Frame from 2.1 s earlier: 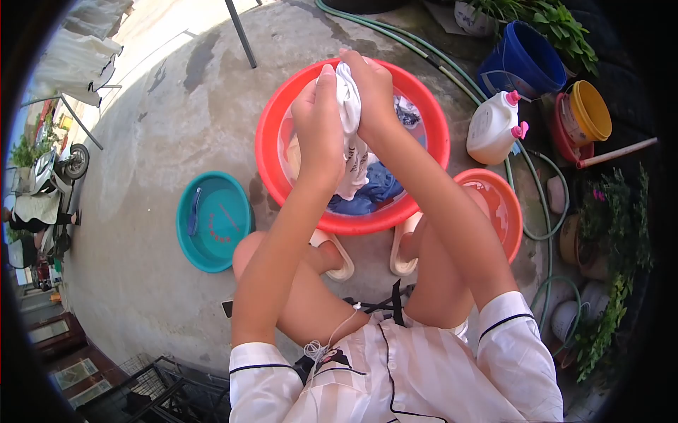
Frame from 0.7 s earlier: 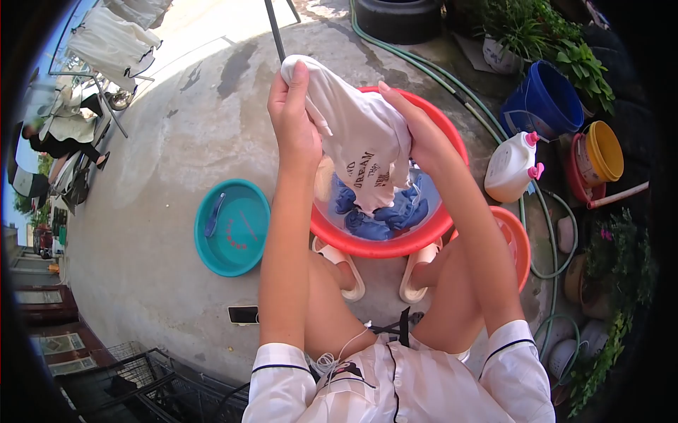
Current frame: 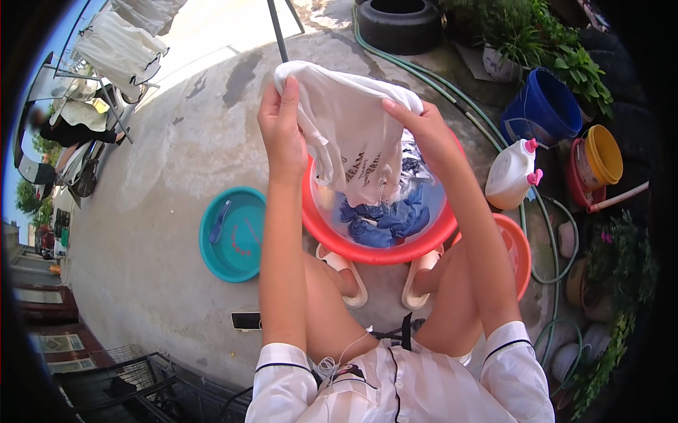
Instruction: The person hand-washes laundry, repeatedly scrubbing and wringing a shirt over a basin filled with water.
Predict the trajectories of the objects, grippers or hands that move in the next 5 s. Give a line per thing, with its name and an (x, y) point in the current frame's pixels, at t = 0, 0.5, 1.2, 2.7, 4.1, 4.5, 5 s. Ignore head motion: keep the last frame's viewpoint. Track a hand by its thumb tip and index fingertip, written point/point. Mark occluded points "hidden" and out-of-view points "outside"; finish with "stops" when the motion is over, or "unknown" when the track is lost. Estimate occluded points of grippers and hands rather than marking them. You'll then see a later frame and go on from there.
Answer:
white shirt with black lettering: (350, 129) (356, 125) (367, 137) (433, 136) (396, 152) (417, 159) (412, 141)
left hand: (289, 81)/(297, 72) (328, 79)/(324, 65) (364, 101)/(362, 81) (439, 122)/(438, 139) (380, 92)/(395, 108) (430, 157)/(419, 138) (389, 117)/(386, 103)
right hand: (387, 101)/(380, 101) (384, 101)/(374, 100) (375, 148)/(372, 152) (424, 92)/(416, 112) (421, 89)/(410, 111) (463, 74)/(451, 106) (481, 70)/(467, 98)

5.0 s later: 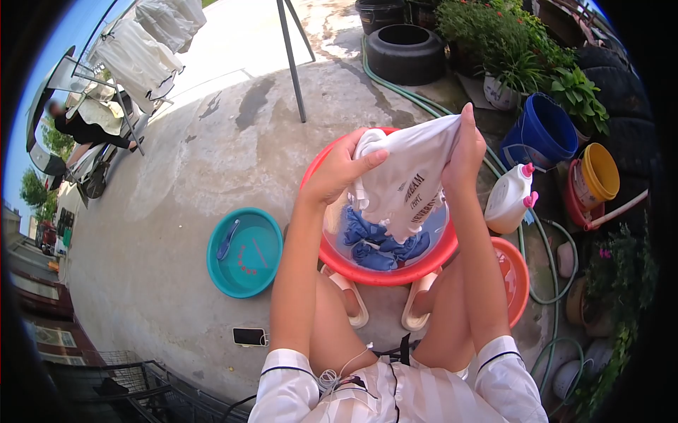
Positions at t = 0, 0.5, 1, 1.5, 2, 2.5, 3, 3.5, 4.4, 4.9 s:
white shirt with black lettering: (407, 172) (387, 178) (394, 182) (415, 167) (422, 162) (413, 161) (383, 181) (389, 179) (390, 182) (383, 180)
left hand: (387, 152)/(386, 139) (368, 129)/(387, 142) (368, 125)/(387, 139) (400, 132)/(410, 156) (412, 143)/(414, 160) (399, 135)/(402, 159) (367, 122)/(379, 145) (376, 123)/(381, 143) (377, 126)/(379, 143) (370, 117)/(369, 138)
right hand: (469, 107)/(456, 132) (371, 164)/(398, 178) (396, 131)/(394, 154) (419, 118)/(411, 143) (422, 113)/(416, 141) (415, 115)/(409, 143) (384, 133)/(379, 155) (395, 126)/(387, 149) (395, 126)/(386, 149) (384, 128)/(377, 149)

